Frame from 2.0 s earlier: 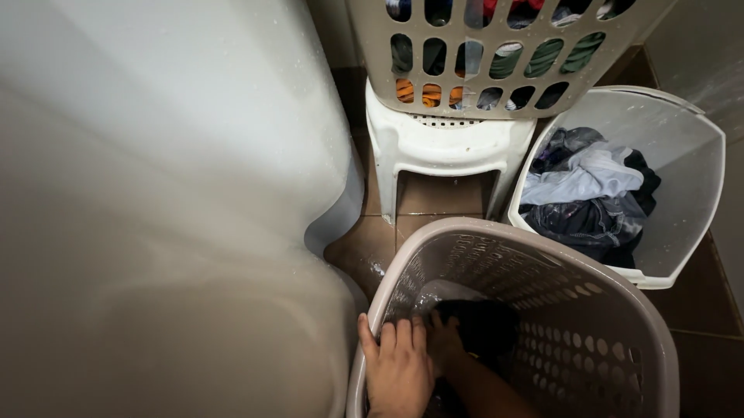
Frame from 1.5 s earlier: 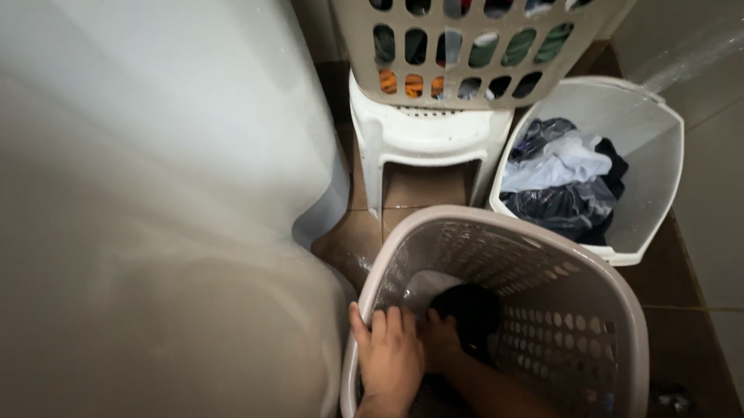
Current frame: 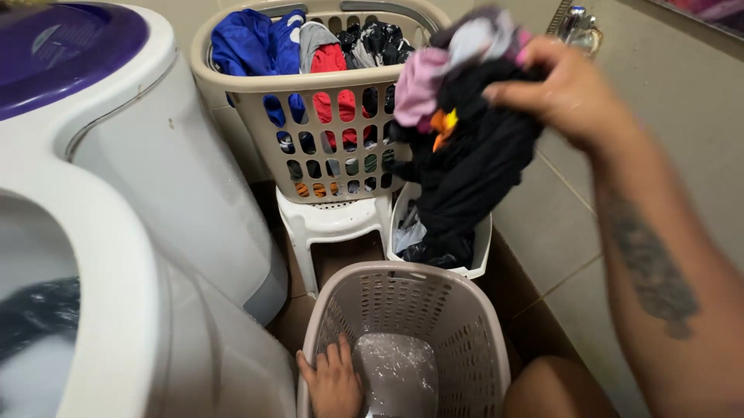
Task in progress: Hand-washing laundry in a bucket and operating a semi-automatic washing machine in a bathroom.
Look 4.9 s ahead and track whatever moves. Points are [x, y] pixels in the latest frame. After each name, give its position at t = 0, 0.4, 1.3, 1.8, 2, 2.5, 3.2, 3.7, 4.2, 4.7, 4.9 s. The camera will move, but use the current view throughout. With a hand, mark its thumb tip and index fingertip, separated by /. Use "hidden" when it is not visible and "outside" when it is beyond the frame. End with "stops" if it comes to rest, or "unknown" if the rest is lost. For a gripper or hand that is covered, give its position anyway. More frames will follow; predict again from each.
tall taupe perforated laundry basket: [402, 343] [405, 340] [396, 357] [400, 328] [426, 319] [493, 313] [555, 369] hidden [452, 408] [398, 303] [399, 280]
bundle of wet black and pink clothes: [465, 128] [439, 214] [453, 215] [453, 215] [453, 215] [453, 215] [453, 215] [453, 215] hidden hidden hidden
left hand: [354, 373]/[340, 330] [354, 376]/[340, 342] [351, 354]/[336, 319] [303, 263]/[278, 256] [305, 224]/[241, 228] [159, 145]/[77, 144] unknown
right hand: [491, 102]/[511, 86] [452, 212]/[451, 213] [471, 277]/[486, 280] [497, 279]/[498, 290] [567, 236]/[561, 251] [699, 246]/[676, 259] outside outside [681, 284]/[650, 286] [514, 183]/[504, 186] [499, 196]/[496, 185]

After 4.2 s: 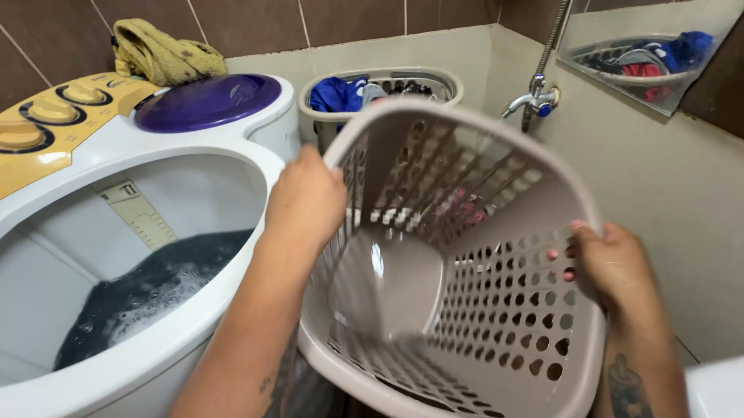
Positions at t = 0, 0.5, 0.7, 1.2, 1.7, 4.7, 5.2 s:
tall taupe perforated laundry basket: [448, 267] [419, 263] [421, 260] [455, 264] [465, 275] [438, 154] [412, 155]
left hand: [337, 167]/[315, 162] [338, 174]/[325, 177] [364, 161]/[353, 168] [409, 140]/[407, 146] [405, 143]/[406, 147] [169, 203]/[63, 171] [239, 67]/[242, 74]
right hand: [575, 224]/[567, 233] [503, 192]/[499, 197] [497, 205]/[497, 200] [535, 206]/[535, 208] [550, 176]/[536, 177] unknown

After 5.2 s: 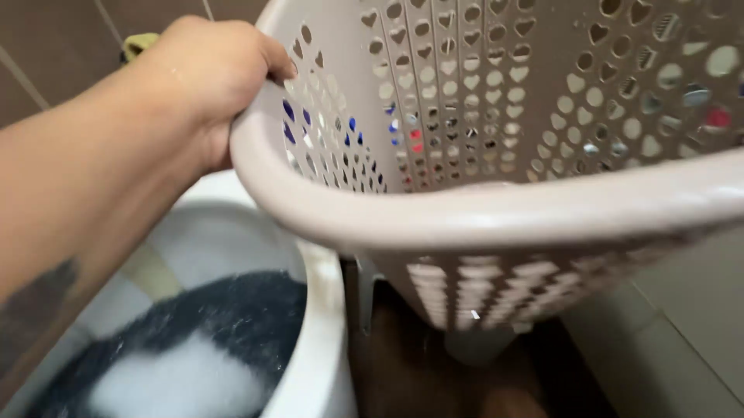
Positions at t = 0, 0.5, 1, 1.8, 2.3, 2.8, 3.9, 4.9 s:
tall taupe perforated laundry basket: [488, 163] [509, 98] [484, 28] [294, 37] [221, 34] [222, 29] [218, 118] [218, 118]
beige oval basket full of clothes: [407, 139] [407, 139] [407, 139] [407, 139] [407, 139] [407, 139] [469, 188] [480, 223]
left hand: [291, 71]/[295, 79] outside outside outside outside outside [391, 223]/[395, 236] [401, 259]/[396, 272]

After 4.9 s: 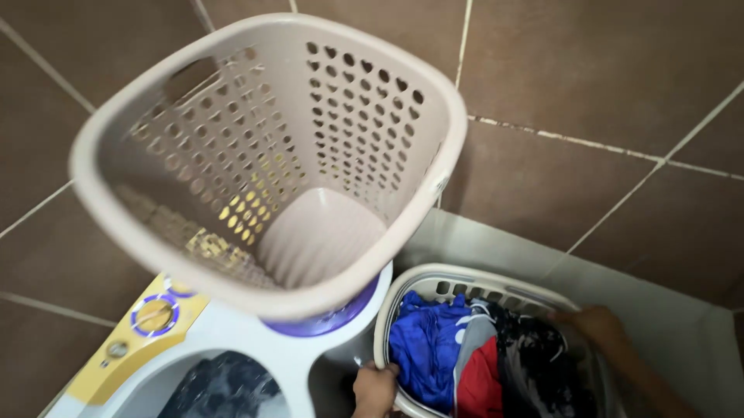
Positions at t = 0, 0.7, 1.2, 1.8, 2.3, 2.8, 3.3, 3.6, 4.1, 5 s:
tall taupe perforated laundry basket: [279, 174] [279, 174] [279, 174] hidden hidden hidden hidden hidden hidden [152, 120]
beige oval basket full of clothes: [494, 354] outside hidden hidden outside outside outside outside stops
left hand: [395, 368]/[389, 369] outside unknown
right hand: [554, 316]/[577, 328] [581, 201]/[603, 182] outside/[186, 322] unknown

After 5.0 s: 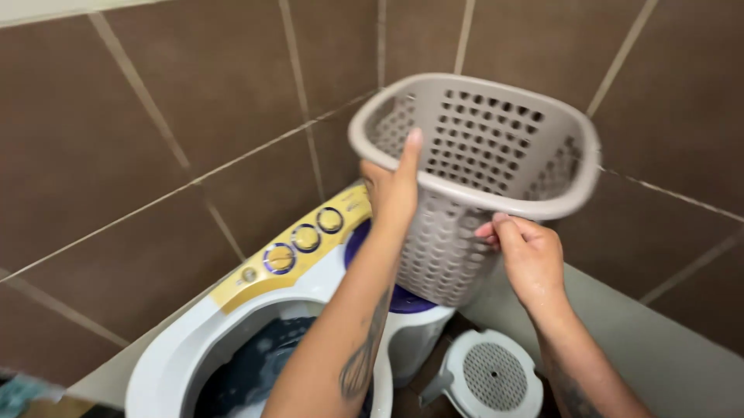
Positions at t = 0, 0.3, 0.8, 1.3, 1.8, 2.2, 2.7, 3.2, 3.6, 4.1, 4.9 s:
tall taupe perforated laundry basket: [465, 186] [535, 195] [604, 339] [563, 335] [537, 333] stops
yellow washing machine timer knob: [278, 258] [278, 258] [278, 258] [278, 258] [278, 258] [278, 258] [278, 258] [271, 226] [267, 226] [279, 235] [286, 240]
left hand: [410, 146]/[361, 158] [476, 193]/[437, 161] [561, 352]/[522, 320] [521, 355]/[494, 350] [509, 374]/[487, 363] [425, 339]/[433, 340] [274, 265]/[272, 269] [226, 308]/[181, 273] [225, 308]/[176, 272] [245, 317]/[209, 276] [238, 323]/[215, 282]
right hand: [508, 218]/[491, 228] [689, 242]/[672, 248] [739, 414]/outside outside outside outside [342, 282]/[344, 283] [275, 229]/[288, 219] [273, 221]/[291, 234] [278, 241]/[295, 228] [304, 232]/[303, 252]

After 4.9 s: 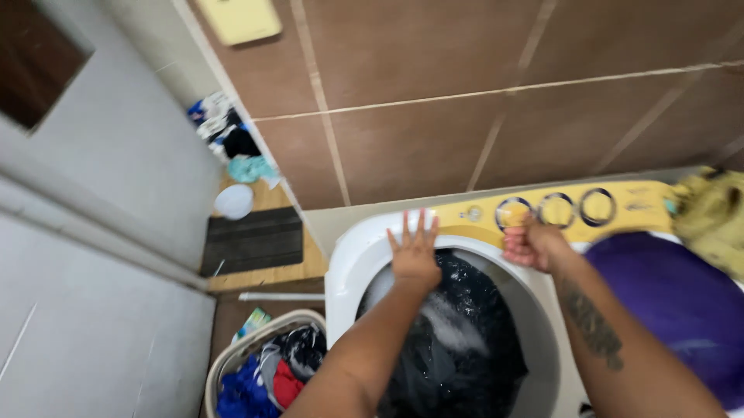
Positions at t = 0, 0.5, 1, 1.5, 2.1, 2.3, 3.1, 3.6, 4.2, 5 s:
left hand: [431, 260]/[434, 216] outside outside outside outside outside outside outside outside outside
right hand: [525, 217]/[511, 235] outside/[657, 414] outside outside outside outside outside outside outside outside

